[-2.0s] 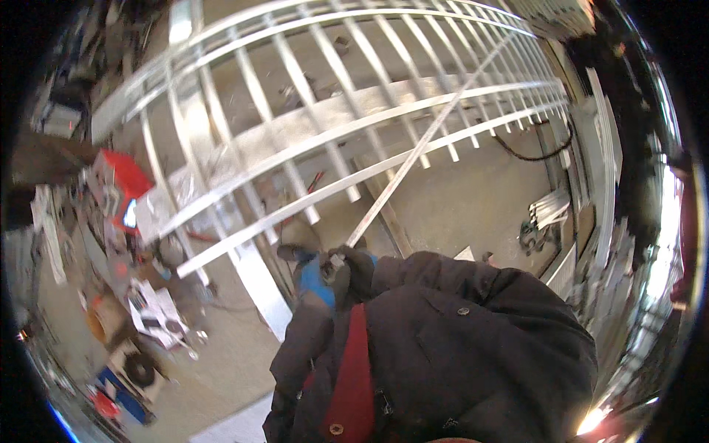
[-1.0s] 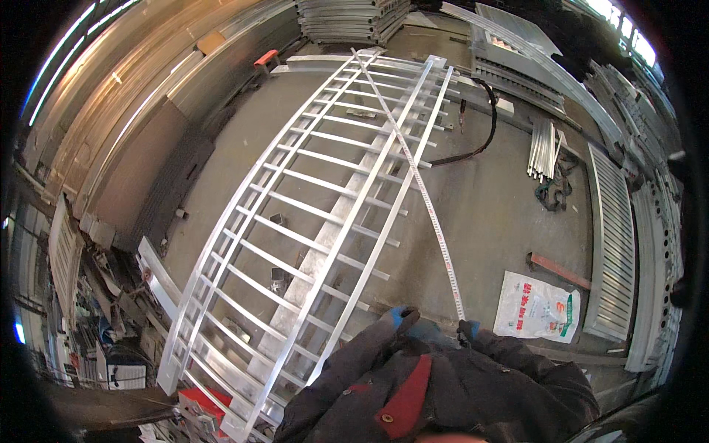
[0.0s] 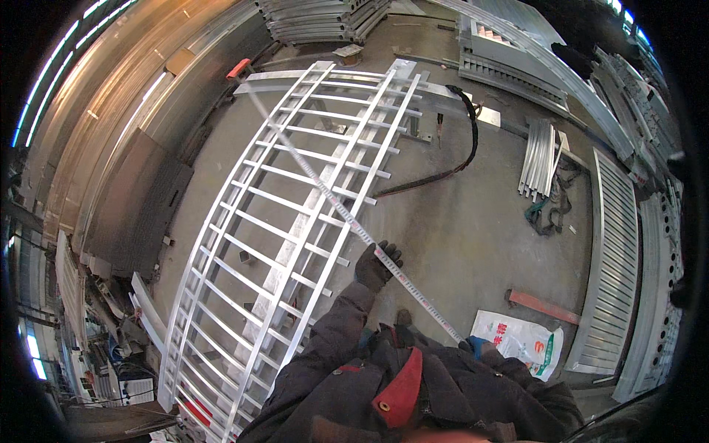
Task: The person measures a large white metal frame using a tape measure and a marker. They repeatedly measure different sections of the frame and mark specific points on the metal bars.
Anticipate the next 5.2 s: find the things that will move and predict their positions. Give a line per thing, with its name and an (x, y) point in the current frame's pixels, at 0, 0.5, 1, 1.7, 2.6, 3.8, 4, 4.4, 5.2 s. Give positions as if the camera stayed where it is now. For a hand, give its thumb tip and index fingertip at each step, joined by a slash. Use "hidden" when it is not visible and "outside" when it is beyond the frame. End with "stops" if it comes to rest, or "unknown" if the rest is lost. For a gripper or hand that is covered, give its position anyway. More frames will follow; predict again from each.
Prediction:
retractable tape measure: (465, 347) (483, 325) (427, 292) (349, 293) (332, 297) (335, 294) (336, 293) (337, 291) (328, 274)
left hand: (371, 245)/(384, 243) (261, 261)/(273, 256) (257, 313)/(265, 304) (254, 345)/(256, 338) (247, 347)/(249, 342) (253, 343)/(254, 339) (254, 342)/(255, 338) (254, 341)/(256, 337) (281, 329)/(289, 325)
right hand: (460, 344)/(466, 347) (477, 328)/(483, 328) (468, 285)/(471, 279) (341, 296)/(351, 288) (323, 303)/(334, 293) (324, 298)/(336, 290) (325, 296)/(338, 289) (327, 297)/(337, 288) (324, 284)/(328, 274)

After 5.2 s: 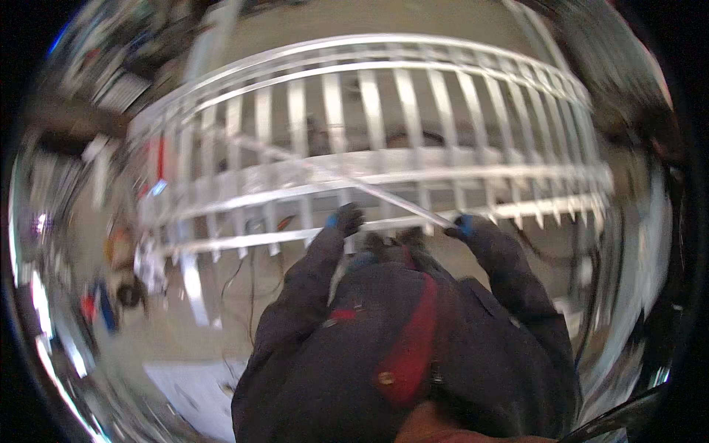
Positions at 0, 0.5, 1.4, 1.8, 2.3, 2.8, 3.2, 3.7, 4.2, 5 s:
retractable tape measure: (454, 230) (490, 250) (513, 251) (529, 241) (564, 236) (600, 227) (611, 212) stops
left hand: (352, 202)/(360, 205) (384, 237)/(384, 232) (477, 261)/(473, 250) (497, 252)/(492, 243) (518, 241)/(511, 236) (555, 226)/(550, 219) (564, 216)/(562, 203) stops
right hand: (444, 234)/(450, 227) (484, 256)/(487, 246) (512, 254)/(512, 246) (529, 243)/(527, 236) (565, 237)/(562, 230) (601, 227)/(599, 220) (612, 210)/(611, 205) stops

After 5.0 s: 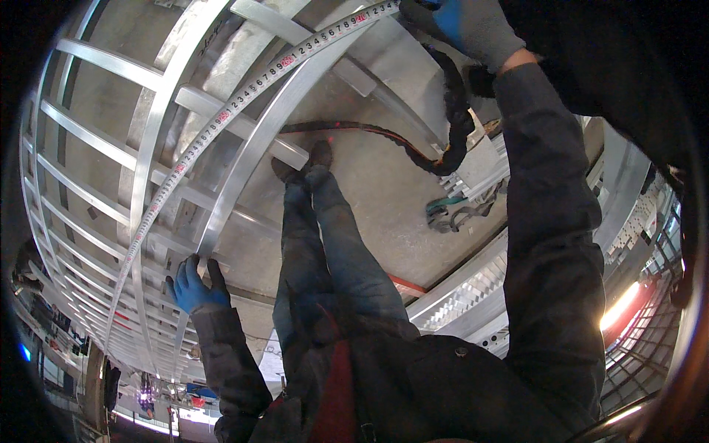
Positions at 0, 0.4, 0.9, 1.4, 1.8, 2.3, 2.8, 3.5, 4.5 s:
retractable tape measure: (415, 9) (480, 100) (388, 256) (245, 326) (322, 364) (269, 290) (218, 340) (370, 187) (458, 154)
left hand: (210, 261)/(195, 255) (198, 277)/(189, 263) (157, 347)/(150, 332) (130, 393)/(123, 385) (131, 381)/(125, 372) (223, 394)/(214, 362) (215, 386)/(199, 370) (262, 313)/(257, 297) (292, 319)/(279, 303)
right hand: (404, 2)/outside (466, 98)/(462, 55) (374, 302)/(377, 257) (234, 350)/(228, 314) (327, 280)/(323, 255) (260, 309)/(253, 279) (189, 346)/(205, 337) (355, 198)/(358, 193) (467, 138)/(459, 140)

